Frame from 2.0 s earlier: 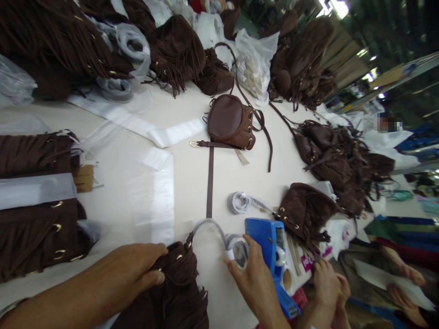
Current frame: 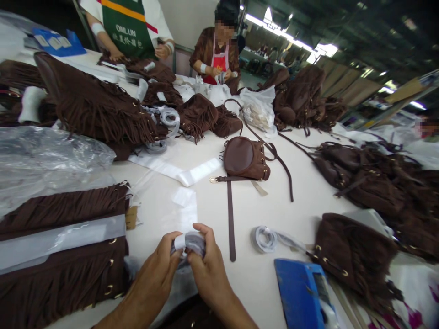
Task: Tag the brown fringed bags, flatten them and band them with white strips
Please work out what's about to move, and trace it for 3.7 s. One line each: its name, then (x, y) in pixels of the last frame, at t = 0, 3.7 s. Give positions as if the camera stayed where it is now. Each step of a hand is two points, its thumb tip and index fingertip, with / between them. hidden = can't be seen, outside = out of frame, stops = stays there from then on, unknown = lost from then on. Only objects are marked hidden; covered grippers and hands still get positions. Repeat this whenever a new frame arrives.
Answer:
left hand: (180, 250)/(183, 239) outside
right hand: (197, 255)/(196, 228) outside

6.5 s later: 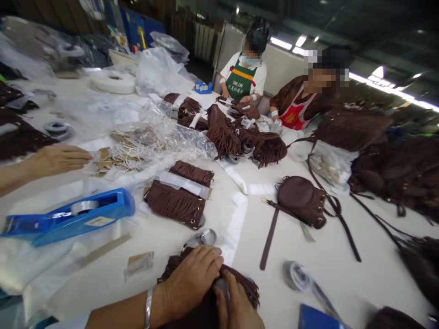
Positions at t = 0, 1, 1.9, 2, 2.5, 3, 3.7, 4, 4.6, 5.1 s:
brown fringed bag: (206, 297) (192, 322) (203, 292) (204, 288) (214, 276) (217, 276) (209, 269) (210, 273) (217, 288) (211, 302)
left hand: (213, 274)/(222, 263) (203, 307)/(216, 272) (195, 261)/(205, 253) (196, 263)/(203, 259) (190, 262)/(202, 265) (201, 262)/(200, 262) (202, 266)/(204, 255) (205, 277)/(202, 269) (208, 281)/(205, 275) (214, 264)/(211, 263)

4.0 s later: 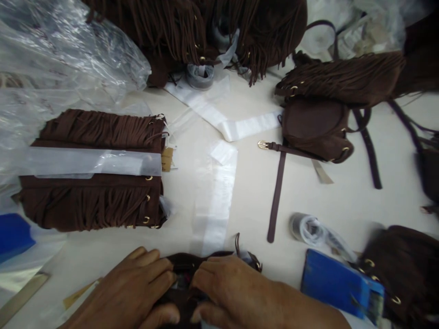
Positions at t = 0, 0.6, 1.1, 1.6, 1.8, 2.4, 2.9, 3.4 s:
brown fringed bag: (185, 297) (200, 311) (196, 325) outside outside outside outside outside
left hand: (179, 306)/(174, 288) (184, 308)/(181, 295) (196, 265)/(192, 264) (187, 272)/(192, 261) (188, 285)/(197, 256) outside/(198, 327) outside outside
right hand: (194, 320)/(197, 299) (219, 309)/(234, 290) (224, 268)/(233, 262) (217, 272)/(227, 262) (216, 270)/(226, 259) outside outside outside

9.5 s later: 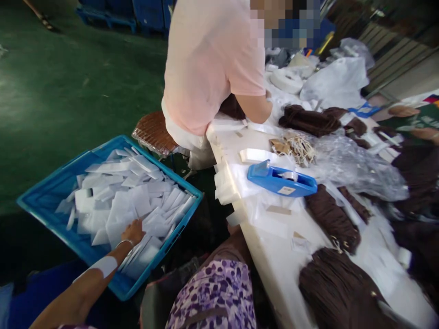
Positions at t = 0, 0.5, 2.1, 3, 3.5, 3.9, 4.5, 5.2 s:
white foam pad: hidden (177, 214) hidden outside outside outside outside outside

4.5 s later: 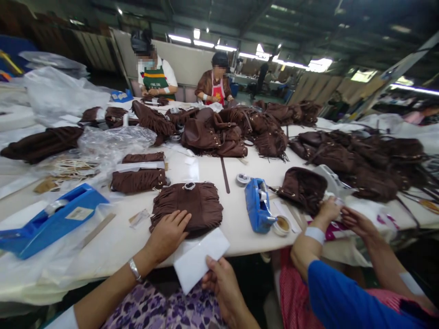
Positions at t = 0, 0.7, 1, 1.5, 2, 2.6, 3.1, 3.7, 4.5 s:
brown fringed bag: (187, 208) (189, 199) (189, 200) (187, 206) (186, 207) (187, 210) (188, 210) (186, 208) (187, 213)
white foam pad: (201, 260) (194, 231) (195, 231) (202, 232) (196, 233) hidden hidden hidden hidden
left hand: (186, 232)/(192, 217) (187, 218)/(192, 210) (188, 222)/(195, 213) (187, 238)/(199, 219) (186, 235)/(199, 220) (185, 233)/(196, 222) (187, 237)/(196, 222) (188, 235)/(194, 217) (190, 240)/(196, 219)
right hand: (209, 256)/(206, 259) (196, 234)/(195, 239) (195, 233)/(194, 234) (193, 232)/(191, 234) (203, 238)/(203, 223) (200, 236)/(199, 224) (199, 237)/(197, 224) (195, 227)/(190, 209) (199, 217)/(192, 206)

